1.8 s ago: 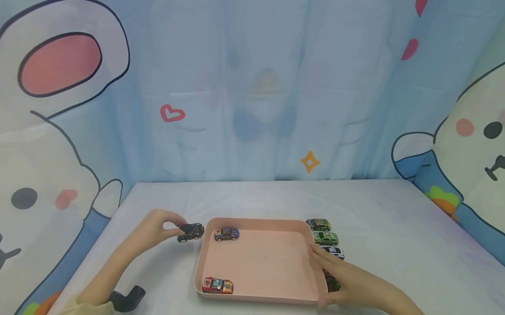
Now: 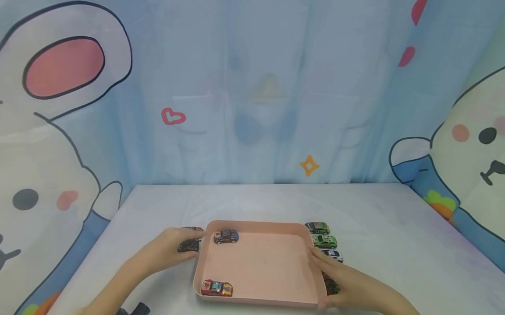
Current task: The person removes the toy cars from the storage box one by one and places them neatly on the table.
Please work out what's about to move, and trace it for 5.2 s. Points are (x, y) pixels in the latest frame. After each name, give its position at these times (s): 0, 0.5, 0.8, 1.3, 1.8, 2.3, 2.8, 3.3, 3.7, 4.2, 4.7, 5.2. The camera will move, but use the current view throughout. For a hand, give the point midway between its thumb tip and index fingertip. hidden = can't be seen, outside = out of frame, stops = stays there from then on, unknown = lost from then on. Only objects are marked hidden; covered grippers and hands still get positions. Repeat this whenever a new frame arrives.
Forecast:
red and orange toy car: (216, 289) (216, 289) (217, 289) (221, 289) (226, 278) (217, 259) (190, 251) (176, 257) (181, 262) (182, 263) stops
left hand: (218, 242) (233, 273) (231, 287) (236, 285) (240, 274) (232, 257) (207, 251) (194, 257) (197, 262) (199, 262) (198, 261) (204, 248)

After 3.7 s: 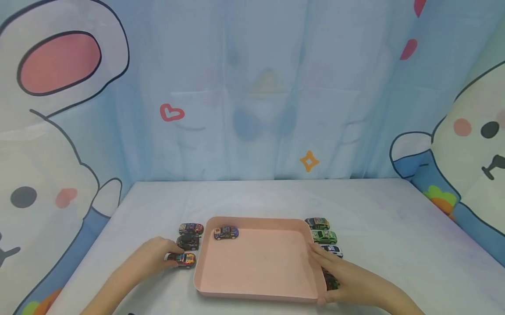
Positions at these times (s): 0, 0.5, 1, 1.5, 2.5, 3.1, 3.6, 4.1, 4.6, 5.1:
blue toy car: (226, 233) (226, 233) (226, 233) (226, 233) (227, 232) (227, 232) (227, 233) (229, 232) (225, 240) (211, 244)
left hand: (197, 258) (199, 258) (198, 258) (204, 245) (240, 228) (242, 231) (242, 231) (242, 230) (236, 236) (224, 242)

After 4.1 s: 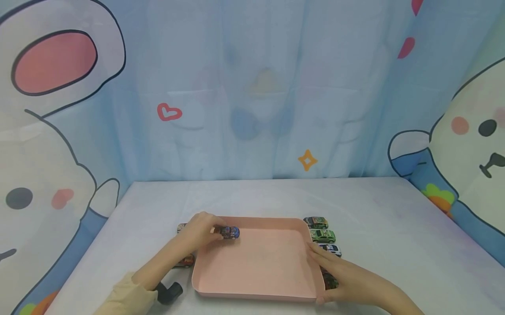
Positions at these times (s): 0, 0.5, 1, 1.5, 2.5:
blue toy car: (227, 232) (223, 240) (209, 244) (191, 251) (178, 276)
left hand: (241, 230) (234, 236) (222, 242) (205, 249) (191, 274)

